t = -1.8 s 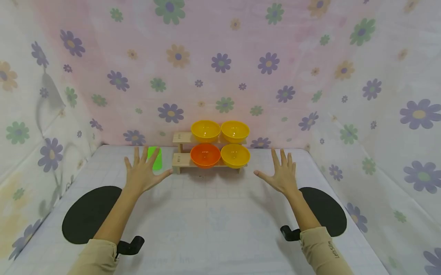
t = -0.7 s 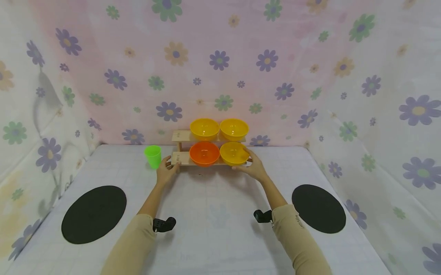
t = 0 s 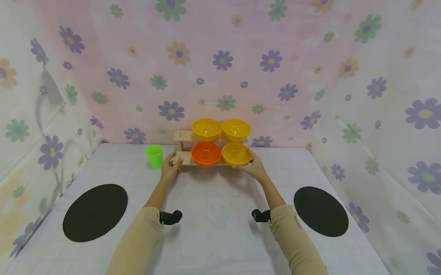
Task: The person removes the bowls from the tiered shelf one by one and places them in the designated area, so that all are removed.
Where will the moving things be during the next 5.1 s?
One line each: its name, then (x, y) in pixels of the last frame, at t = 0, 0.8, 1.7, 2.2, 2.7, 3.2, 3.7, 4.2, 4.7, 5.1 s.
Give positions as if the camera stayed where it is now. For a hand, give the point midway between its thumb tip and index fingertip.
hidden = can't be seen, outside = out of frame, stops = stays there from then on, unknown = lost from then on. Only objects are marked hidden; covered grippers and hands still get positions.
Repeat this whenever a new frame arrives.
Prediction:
yellow plastic bowl: (236, 154) (236, 165) (216, 182) (204, 183) (197, 184) (193, 186) stops
right hand: (243, 156) (245, 168) (224, 184) (212, 185) (206, 185) (202, 187) (209, 182) (221, 166) (220, 154) (213, 154)

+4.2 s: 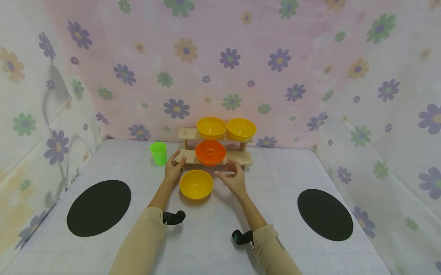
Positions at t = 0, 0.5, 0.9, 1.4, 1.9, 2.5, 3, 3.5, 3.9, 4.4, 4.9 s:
orange plastic bowl: (210, 153) (210, 153) (211, 153) (211, 152) (212, 154) (216, 159) (221, 164) (227, 171) (229, 176) (229, 179) (229, 182)
right hand: (226, 166) (224, 153) (217, 153) (217, 153) (218, 155) (223, 160) (229, 165) (235, 173) (236, 178) (237, 183) (236, 184)

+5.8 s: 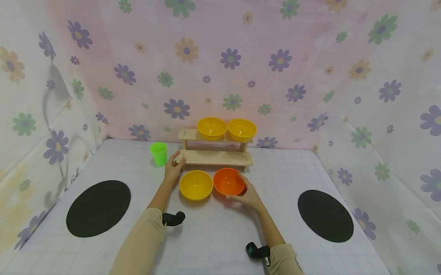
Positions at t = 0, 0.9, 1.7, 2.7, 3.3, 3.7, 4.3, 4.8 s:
yellow plastic bowl: (242, 130) (242, 130) (241, 130) (243, 131) (245, 136) (247, 142) (251, 152) (254, 162)
right hand: (236, 184) (251, 144) (251, 132) (251, 133) (254, 138) (256, 144) (260, 155) (264, 164)

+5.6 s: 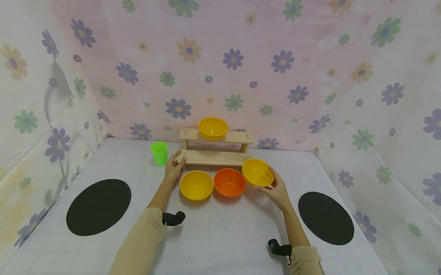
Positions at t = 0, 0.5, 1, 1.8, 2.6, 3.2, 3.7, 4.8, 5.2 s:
yellow plastic bowl: (258, 173) (262, 177) (264, 183) stops
right hand: (268, 176) (270, 181) (271, 185) (270, 188) (271, 169) (252, 148) (238, 135) (222, 131) (224, 131)

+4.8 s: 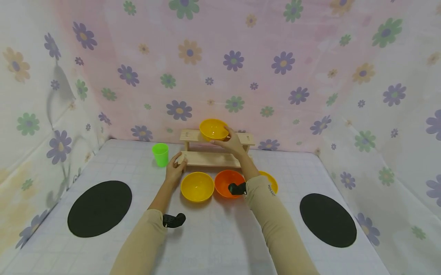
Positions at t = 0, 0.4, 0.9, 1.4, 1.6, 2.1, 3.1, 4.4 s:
yellow plastic bowl: (214, 130) (216, 130) (223, 132) (241, 134) (250, 136) (268, 144) (288, 169) (291, 180)
right hand: (223, 132) (224, 133) (232, 134) (250, 137) (259, 138) (276, 146) (297, 173) (300, 184)

